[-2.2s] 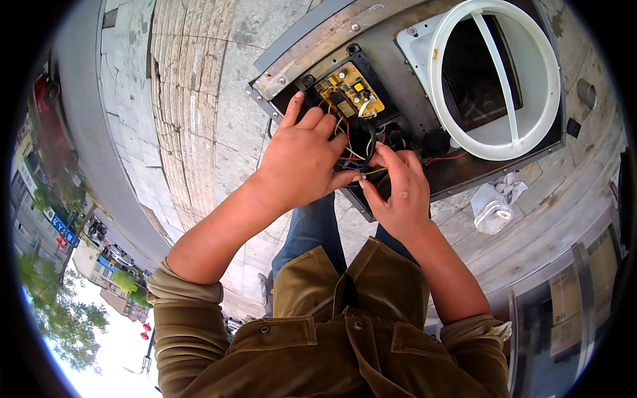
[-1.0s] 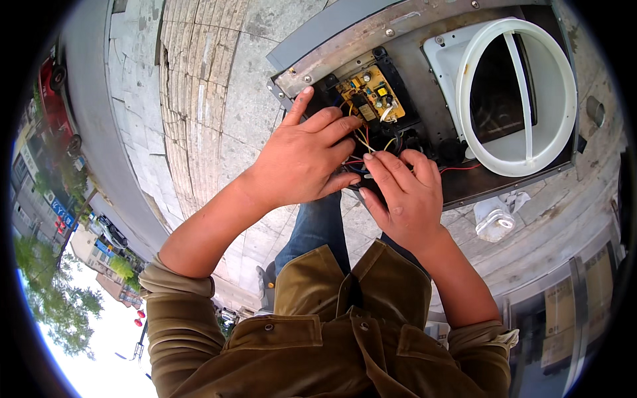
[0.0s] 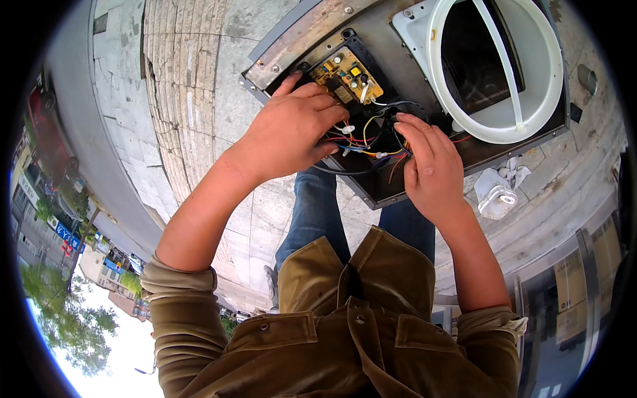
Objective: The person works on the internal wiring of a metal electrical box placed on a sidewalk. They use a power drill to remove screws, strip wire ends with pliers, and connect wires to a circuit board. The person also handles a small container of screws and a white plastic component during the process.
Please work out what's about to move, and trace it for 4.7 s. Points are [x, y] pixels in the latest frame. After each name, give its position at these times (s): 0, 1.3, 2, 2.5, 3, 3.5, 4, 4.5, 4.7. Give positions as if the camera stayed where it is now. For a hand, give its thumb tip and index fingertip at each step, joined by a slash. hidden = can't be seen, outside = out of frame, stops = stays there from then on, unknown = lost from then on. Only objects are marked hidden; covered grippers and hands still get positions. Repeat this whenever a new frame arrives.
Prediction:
bundle of coloured wires: [394, 151] [396, 154] [393, 155] [405, 168] [406, 165] [402, 174] [429, 190] [440, 188] [430, 190]
black power cord: [340, 172] [341, 172] [341, 173] [330, 172] [255, 123] [255, 123] [255, 123] [301, 156] [298, 153]
left hand: [328, 145]/[344, 116] [329, 161]/[331, 144] [325, 174]/[328, 168] [310, 176]/[311, 172] [337, 162]/[346, 134] [357, 168]/[363, 150] [350, 215]/[346, 206] [340, 215]/[341, 204] [343, 219]/[343, 207]
right hand: [413, 156]/[399, 129] [420, 181]/[420, 161] [415, 168]/[407, 143] [417, 176]/[418, 166] [420, 176]/[426, 169] [416, 186]/[417, 180] [432, 200]/[435, 194] [443, 227]/[445, 221] [451, 247]/[454, 243]

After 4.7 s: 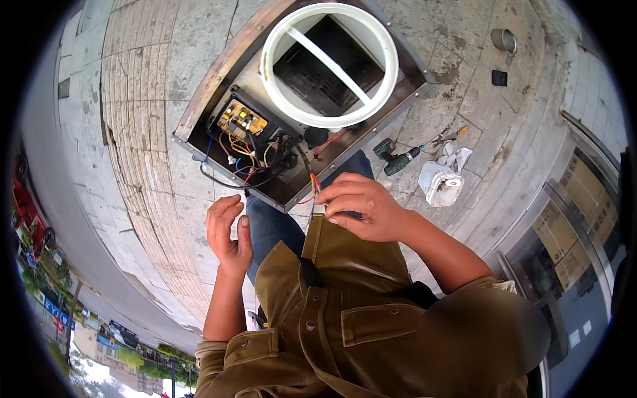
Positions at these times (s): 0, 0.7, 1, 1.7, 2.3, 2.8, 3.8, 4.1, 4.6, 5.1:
bundle of coloured wires: [315, 183] [270, 184] stops
small clear jar: hidden hidden hidden hidden [457, 188] [453, 177] [423, 219] [416, 237] [395, 248] [369, 253]
silver jar lid: hidden hidden hidden hidden hidden hidden hidden [410, 236] [390, 249] [358, 260]
left hand: [246, 216]/[242, 206] [226, 253]/[218, 242] [229, 277]/[224, 268] [408, 226]/[414, 219] [451, 184]/[457, 180] [449, 180]/[448, 171] [425, 216]/[414, 211] [419, 244]/[416, 228] [395, 263]/[396, 246] [360, 255]/[357, 249]
right hand: [335, 218]/[332, 212] [430, 231]/[433, 225] [412, 241]/[416, 233] [430, 223]/[434, 217] [433, 211]/[434, 207] [433, 214]/[433, 210] [410, 222]/[418, 211] [404, 239]/[410, 227] [388, 250]/[390, 236] [372, 250]/[367, 240]

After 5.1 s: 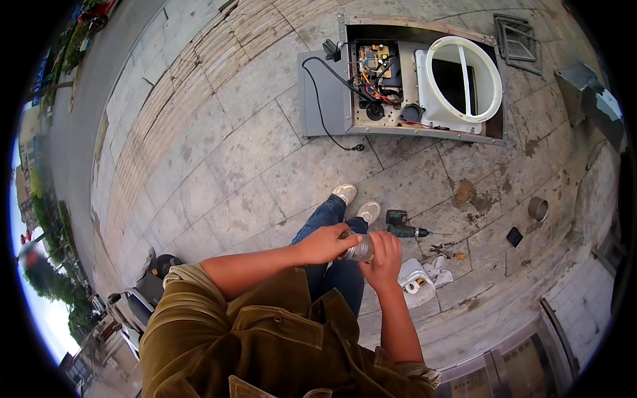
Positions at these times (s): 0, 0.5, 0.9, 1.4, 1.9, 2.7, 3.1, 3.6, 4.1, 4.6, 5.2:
small clear jar: [361, 249] [390, 246] [395, 228] [371, 195] [375, 201] [390, 219] [390, 226] [392, 236] [390, 259] [348, 205] [362, 177]
silver jar lid: [348, 246] [397, 205] [408, 194] [386, 161] [383, 145] [399, 158] [397, 161] [394, 170] [375, 189] [311, 123] [308, 108]
handful of small white wire connectors: hidden hidden hidden hidden [374, 187] [387, 180] [385, 186] [385, 196] [373, 215] [310, 135] [312, 118]
left hand: [359, 238]/[352, 238] [380, 192]/[404, 195] [391, 172]/[419, 194] [370, 133]/[400, 166] [367, 116]/[404, 154] [384, 128]/[415, 171] [382, 134]/[414, 172] [377, 144]/[410, 180] [357, 170]/[389, 191] [300, 117]/[315, 124] [298, 106]/[310, 106]
right hand: [363, 251]/[374, 232] [378, 265]/[398, 232] [382, 250]/[404, 224] [357, 211]/[378, 199] [356, 215]/[383, 191] [373, 233]/[397, 208] [375, 243]/[396, 213] [377, 254]/[394, 225] [374, 272]/[388, 237] [336, 216]/[348, 195] [349, 188]/[363, 167]

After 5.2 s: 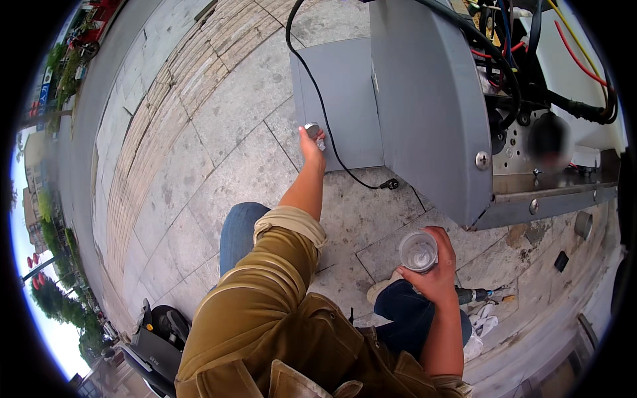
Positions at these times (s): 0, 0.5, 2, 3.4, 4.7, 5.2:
small clear jar: [419, 252] [425, 252] [404, 336] hidden hidden hidden
silver jar lid: [313, 130] [314, 112] [422, 325] hidden hidden hidden
handful of small white wire connectors: [320, 144] [348, 132] stops
dark wire-stripping pliers: [494, 299] [494, 299] [494, 299] [491, 288] [529, 340] [478, 311]
left hand: [298, 128]/[315, 127] [301, 105]/[314, 108] [400, 322]/[433, 345] [464, 31]/outside [526, 205]/[560, 173] [444, 312]/[496, 301]
right hand: [397, 272]/[421, 235] [399, 264]/[435, 225] [388, 342]/[416, 316] [480, 288]/[482, 293] [531, 351]/[529, 341] [500, 324]/[486, 310]

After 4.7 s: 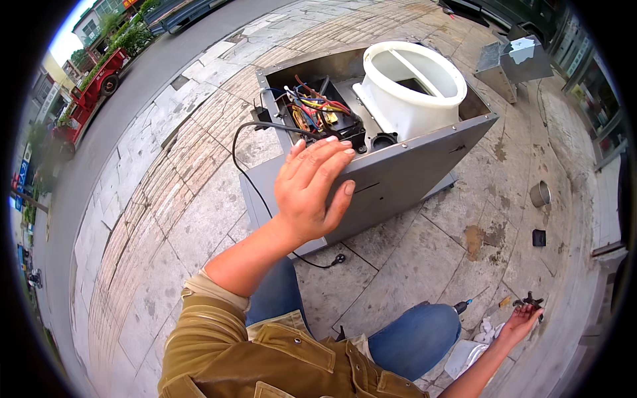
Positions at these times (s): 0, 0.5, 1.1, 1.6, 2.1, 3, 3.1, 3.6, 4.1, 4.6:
bundle of coloured wires: [326, 104] [326, 104] [326, 104] [326, 104] [343, 90] [387, 150] [396, 183] [409, 191] stops
dark wire-stripping pliers: [529, 303] [397, 275] [389, 252] [428, 247] [446, 238] [428, 243] [426, 242] [415, 244] [409, 238] [408, 237]
left hand: [348, 179]/[348, 153] [350, 268]/[363, 232] [375, 260]/[378, 261] [351, 290]/[370, 260] [347, 108]/[347, 86] [389, 145]/[385, 144] [391, 170]/[394, 163] [402, 198]/[416, 194] [405, 204]/[412, 195] [407, 205]/[411, 193]
right hand: [540, 310]/[531, 306] [432, 279]/[413, 277] [362, 297]/[420, 278] [393, 286]/[422, 249] [420, 254]/[435, 227] [399, 264]/[409, 235] [396, 265]/[407, 237] [385, 268]/[387, 257] [381, 260]/[385, 239] [375, 256]/[384, 245]

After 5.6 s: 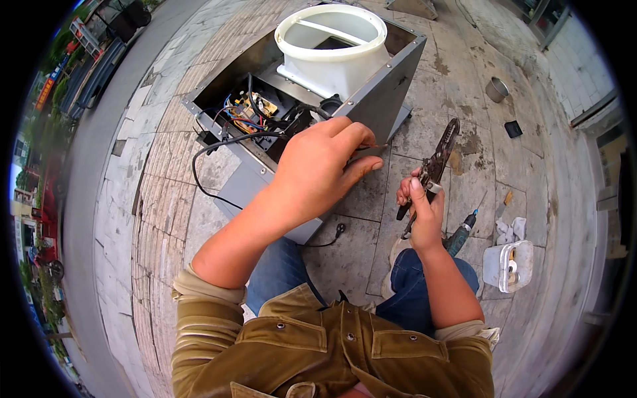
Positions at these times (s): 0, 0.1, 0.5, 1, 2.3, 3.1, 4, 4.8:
bundle of coloured wires: [364, 147] [373, 136] [368, 139] [365, 141] [363, 139] [357, 148] [351, 143] [360, 148]
dark wire-stripping pliers: [431, 171] [424, 172] [395, 181] [398, 190] [385, 179] [424, 170] [393, 182] [376, 190]
left hand: [368, 160]/[364, 140] [369, 159]/[372, 128] [362, 142]/[362, 136] [358, 135]/[358, 128] [363, 151]/[366, 141] [370, 164]/[357, 141] [342, 146]/[337, 137] [353, 154]/[354, 148]
right hand: [407, 181]/[407, 174] [404, 191]/[403, 178] [378, 216]/[378, 194] [377, 232]/[375, 200] [364, 213]/[373, 200] [396, 187]/[403, 180] [379, 219]/[372, 200] [365, 226]/[357, 212]

